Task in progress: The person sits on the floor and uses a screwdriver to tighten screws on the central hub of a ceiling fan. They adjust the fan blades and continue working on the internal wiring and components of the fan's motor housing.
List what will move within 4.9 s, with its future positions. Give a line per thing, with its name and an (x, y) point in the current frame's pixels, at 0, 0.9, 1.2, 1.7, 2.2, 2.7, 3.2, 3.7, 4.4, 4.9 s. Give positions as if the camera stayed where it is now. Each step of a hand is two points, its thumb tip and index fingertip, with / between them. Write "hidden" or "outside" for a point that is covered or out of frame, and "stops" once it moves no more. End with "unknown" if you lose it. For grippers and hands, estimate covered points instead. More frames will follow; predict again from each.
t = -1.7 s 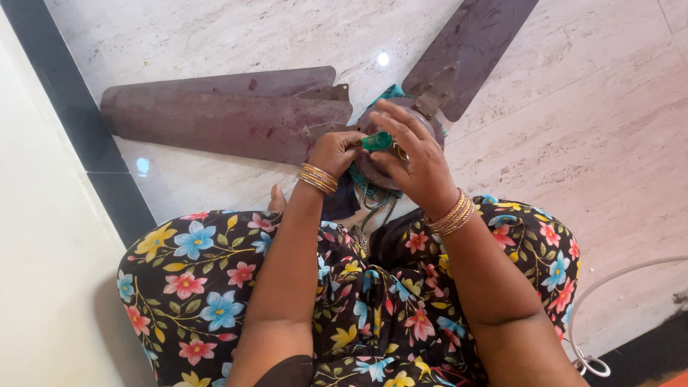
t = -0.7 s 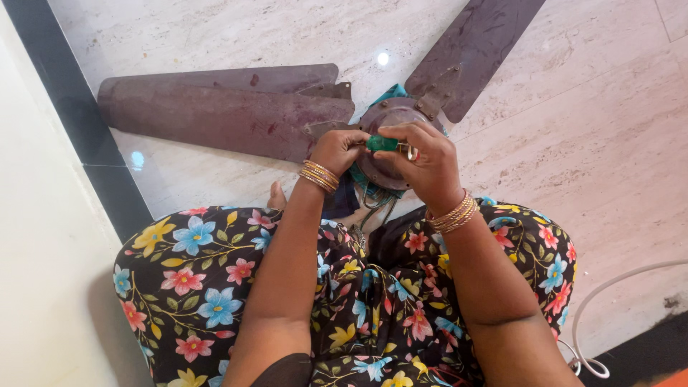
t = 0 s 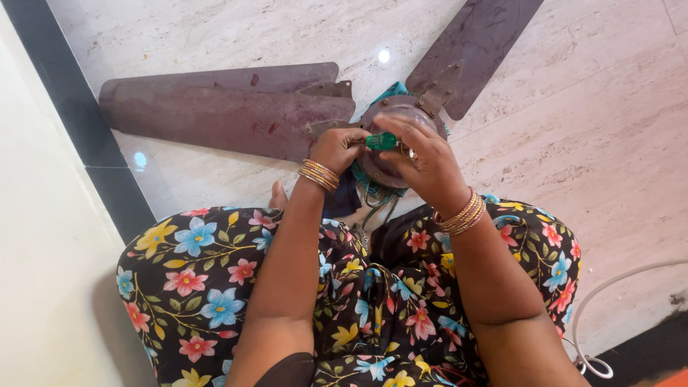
green-handled screwdriver: (380, 142) (382, 143) (382, 145) (381, 142) (381, 136) (379, 139) (382, 132) (379, 135) (427, 139) (518, 202)
left hand: (365, 146)/(372, 139) (367, 146)/(374, 137) (367, 144)/(374, 137) (367, 142)/(372, 137) (365, 144)/(368, 138) (368, 144)/(366, 141) (364, 141)/(365, 136) (362, 141)/(367, 136) (345, 138)/(341, 130) (319, 151)/(321, 152)
right hand: (385, 161)/(385, 126) (381, 151)/(377, 132) (382, 154)/(380, 132) (383, 149)/(380, 127) (377, 148)/(386, 121) (383, 144)/(379, 123) (369, 139)/(389, 117) (381, 142)/(383, 122) (422, 143)/(449, 116) (518, 199)/(551, 171)

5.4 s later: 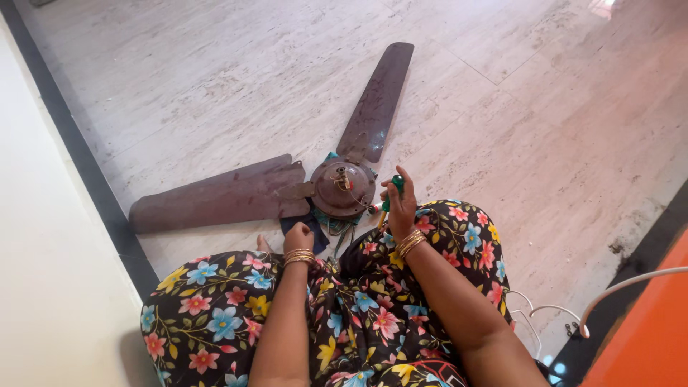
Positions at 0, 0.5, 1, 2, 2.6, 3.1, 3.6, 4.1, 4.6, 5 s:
green-handled screwdriver: (390, 198) (414, 202) (429, 226) (410, 211) (410, 210) (404, 206) (365, 186) (315, 187) stops
left hand: (310, 230)/(307, 230) (319, 247)/(319, 243) (316, 224)/(313, 227) (306, 210)/(305, 207) (311, 208)/(308, 207) (316, 212)/(310, 203) (321, 212)/(315, 206) stops
right hand: (392, 185)/(398, 167) (449, 178)/(438, 167) (462, 198)/(446, 189) (425, 180)/(411, 178) (423, 178)/(411, 175) (417, 175)/(409, 171) (385, 171)/(385, 159) (325, 187)/(321, 174) (334, 184)/(329, 171) (330, 186)/(324, 173)

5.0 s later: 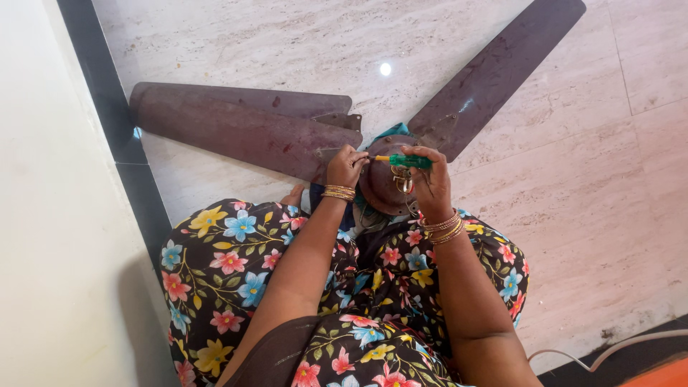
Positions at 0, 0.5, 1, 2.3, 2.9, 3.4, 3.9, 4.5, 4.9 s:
left hand: (368, 159)/(365, 154) (367, 159)/(366, 154) (369, 160)/(366, 155) (384, 164)/(386, 144) (387, 157)/(392, 143) (392, 176)/(388, 143) (403, 175)/(405, 155) (401, 172)/(405, 146) (400, 174)/(413, 152)
right hand: (412, 168)/(417, 152) (410, 166)/(412, 150) (407, 166)/(409, 151) (392, 159)/(399, 131) (395, 165)/(405, 133) (393, 168)/(399, 152) (390, 170)/(393, 155) stops

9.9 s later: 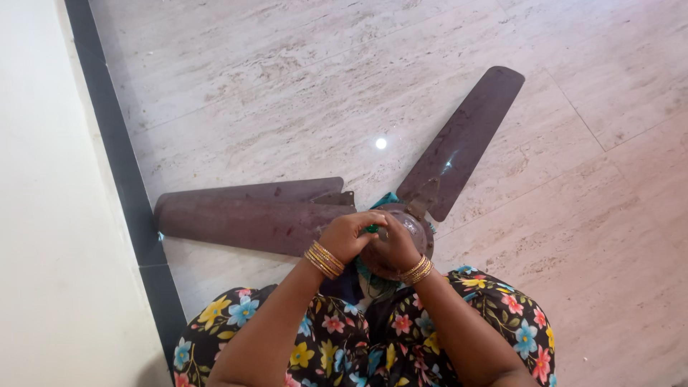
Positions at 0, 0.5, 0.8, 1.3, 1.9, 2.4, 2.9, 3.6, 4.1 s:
green-handled screwdriver: (371, 229) (371, 225) (376, 224) (373, 221) (375, 222) (373, 222) (371, 224) (379, 220) (382, 218)
left hand: (374, 236)/(384, 220) (375, 231)/(387, 217) (380, 232)/(391, 216) (380, 229)/(389, 214) (379, 228)/(387, 212) (380, 230)/(388, 214) (378, 230)/(384, 214) (380, 226)/(386, 207) (379, 225)/(387, 206)
right hand: (373, 237)/(372, 217) (374, 234)/(368, 211) (373, 230)/(373, 210) (373, 231)/(371, 212) (371, 228)/(372, 211) (373, 228)/(373, 211) (370, 229)/(371, 212) (377, 226)/(375, 212) (377, 223)/(380, 209)

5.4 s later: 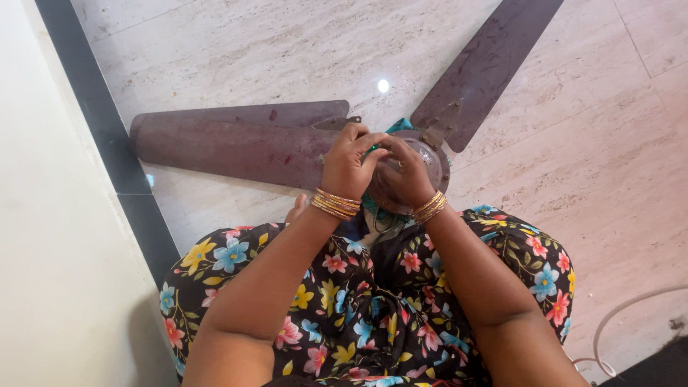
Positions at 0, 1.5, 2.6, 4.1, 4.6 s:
right hand: (378, 164)/(381, 143) (376, 163)/(377, 144) (379, 164)/(373, 148) (372, 164)/(371, 155) (366, 163)/(369, 155)

